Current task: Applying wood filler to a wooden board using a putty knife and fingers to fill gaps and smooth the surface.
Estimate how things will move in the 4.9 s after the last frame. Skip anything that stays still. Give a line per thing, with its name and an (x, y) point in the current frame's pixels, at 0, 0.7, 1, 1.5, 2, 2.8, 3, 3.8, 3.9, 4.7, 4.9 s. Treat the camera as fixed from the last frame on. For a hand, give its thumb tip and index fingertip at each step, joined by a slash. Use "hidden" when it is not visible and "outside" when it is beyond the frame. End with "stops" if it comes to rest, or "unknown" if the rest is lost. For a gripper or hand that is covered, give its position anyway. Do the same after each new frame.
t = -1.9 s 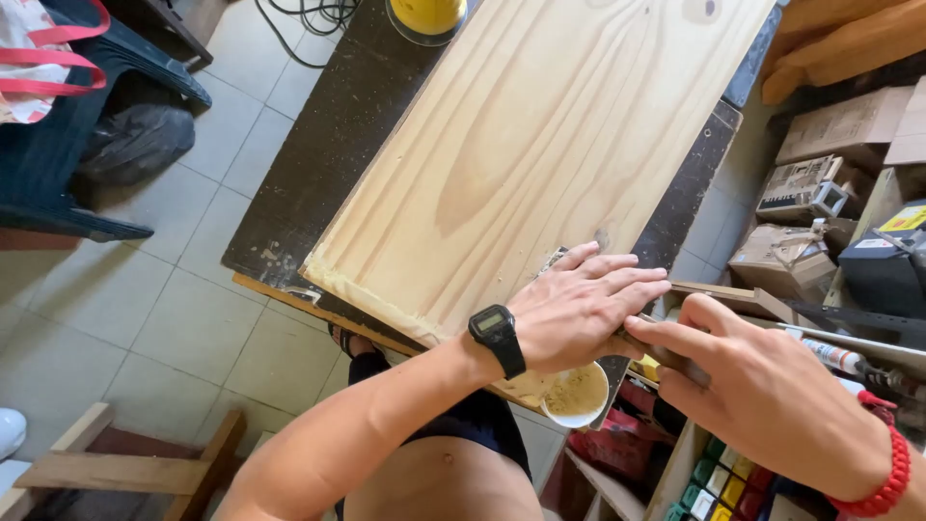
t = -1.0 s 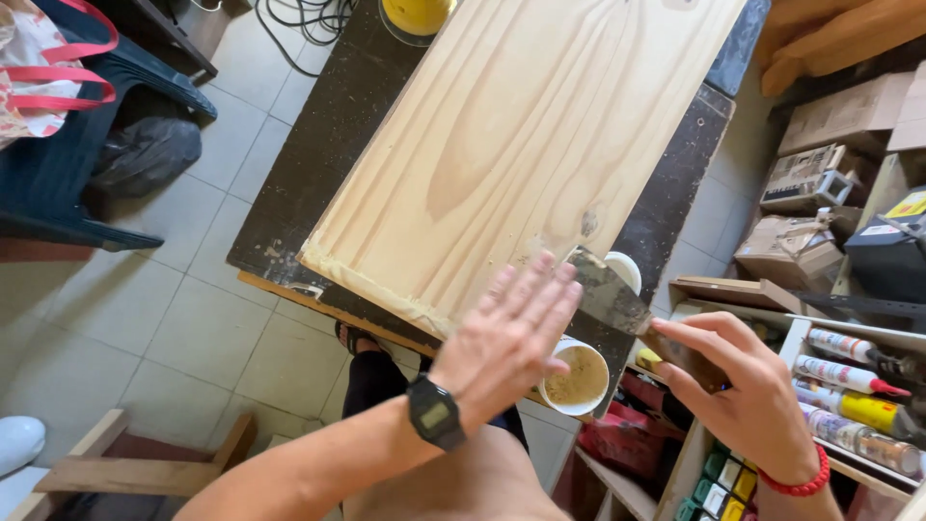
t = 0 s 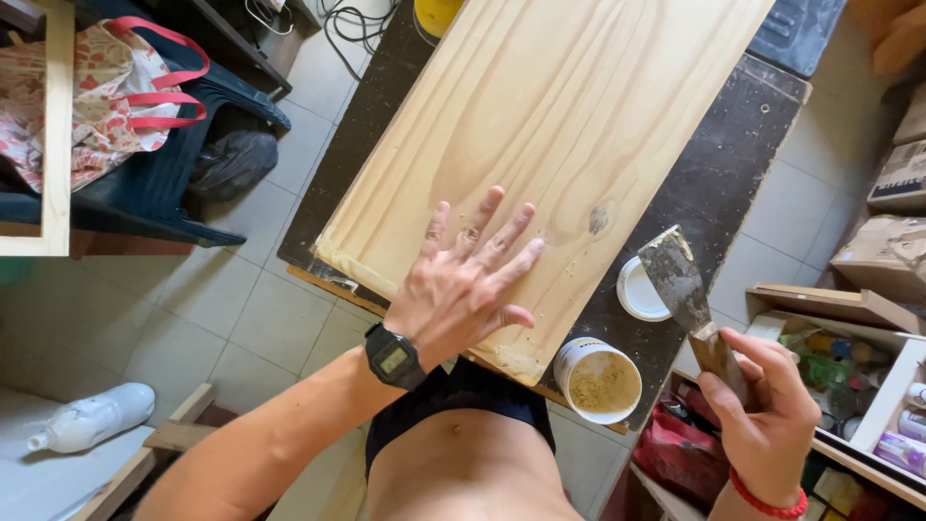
putty knife with wooden handle: (700, 324) (697, 329) (694, 337) (680, 351) (747, 409) (611, 434) (653, 394) (777, 382) (752, 401) (728, 398) (732, 395)
left hand: (537, 324)/(547, 236) (514, 298)/(538, 245) (519, 279)/(536, 218) (521, 292)/(543, 235) (341, 363)/(330, 339) (442, 379)/(463, 365) (463, 359)/(483, 352) (504, 388)/(503, 349) (541, 421)/(532, 399) (608, 386)/(603, 389) (611, 381)/(601, 390)
right hand: (706, 374)/(730, 335) (702, 377)/(724, 340) (698, 389)/(724, 346) (681, 402)/(709, 361) (709, 478)/(702, 440) (590, 482)/(595, 439) (643, 446)/(637, 406) (769, 437)/(770, 394) (749, 441)/(753, 421) (737, 434)/(739, 408) (741, 434)/(747, 403)

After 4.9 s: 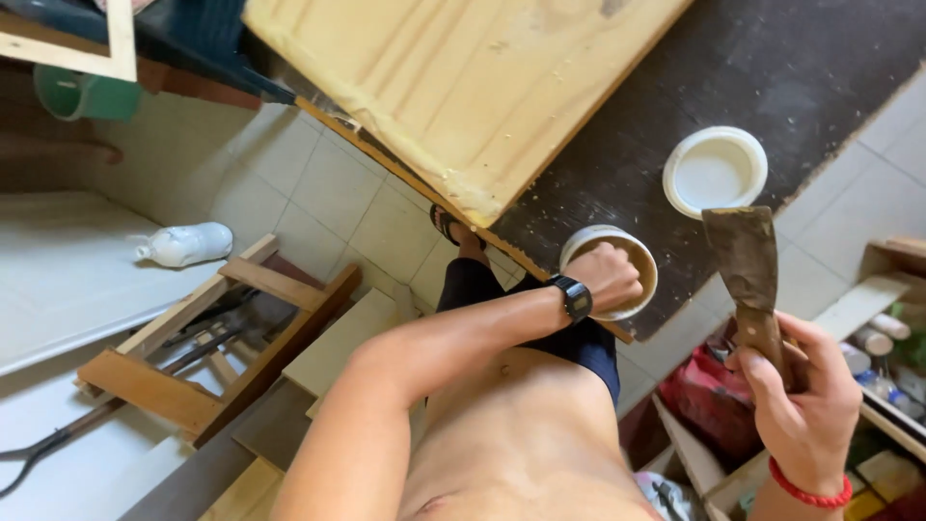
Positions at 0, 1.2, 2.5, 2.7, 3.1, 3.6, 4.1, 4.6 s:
putty knife with wooden handle: (755, 305) (757, 262) (729, 252) (727, 249) (714, 241) (722, 237) (659, 238) (567, 216)
left hand: (625, 281)/(611, 289) (454, 227)/(443, 227) (404, 134)/(428, 167) (429, 179)/(428, 175) (419, 147)/(431, 162) (416, 153)/(425, 170) (425, 158)/(432, 165) (328, 131)/(337, 136)
right hand: (750, 351)/(772, 318) (750, 308)/(770, 273) (725, 304)/(746, 266) (720, 299)/(743, 258) (712, 292)/(730, 252) (718, 285)/(738, 249) (681, 284)/(663, 233) (603, 256)/(549, 196)

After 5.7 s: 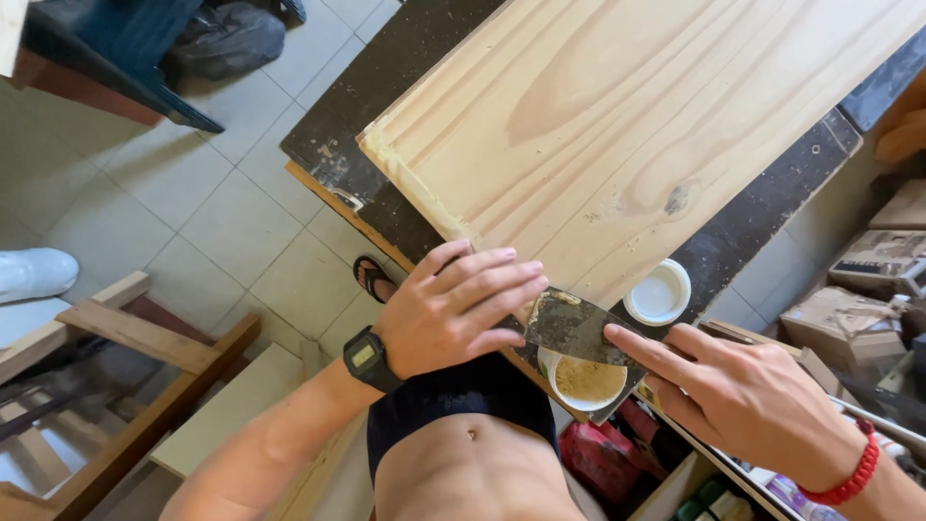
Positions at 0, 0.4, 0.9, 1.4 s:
putty knife with wooden handle: (625, 344) (613, 356) (605, 373) (585, 393)
left hand: (533, 338)/(545, 282) (539, 333)/(554, 282) (537, 336)/(557, 292) (524, 339)/(559, 309)
right hand: (655, 375)/(609, 329) (649, 419)/(600, 341) (636, 431)/(599, 354) (593, 450)/(585, 371)

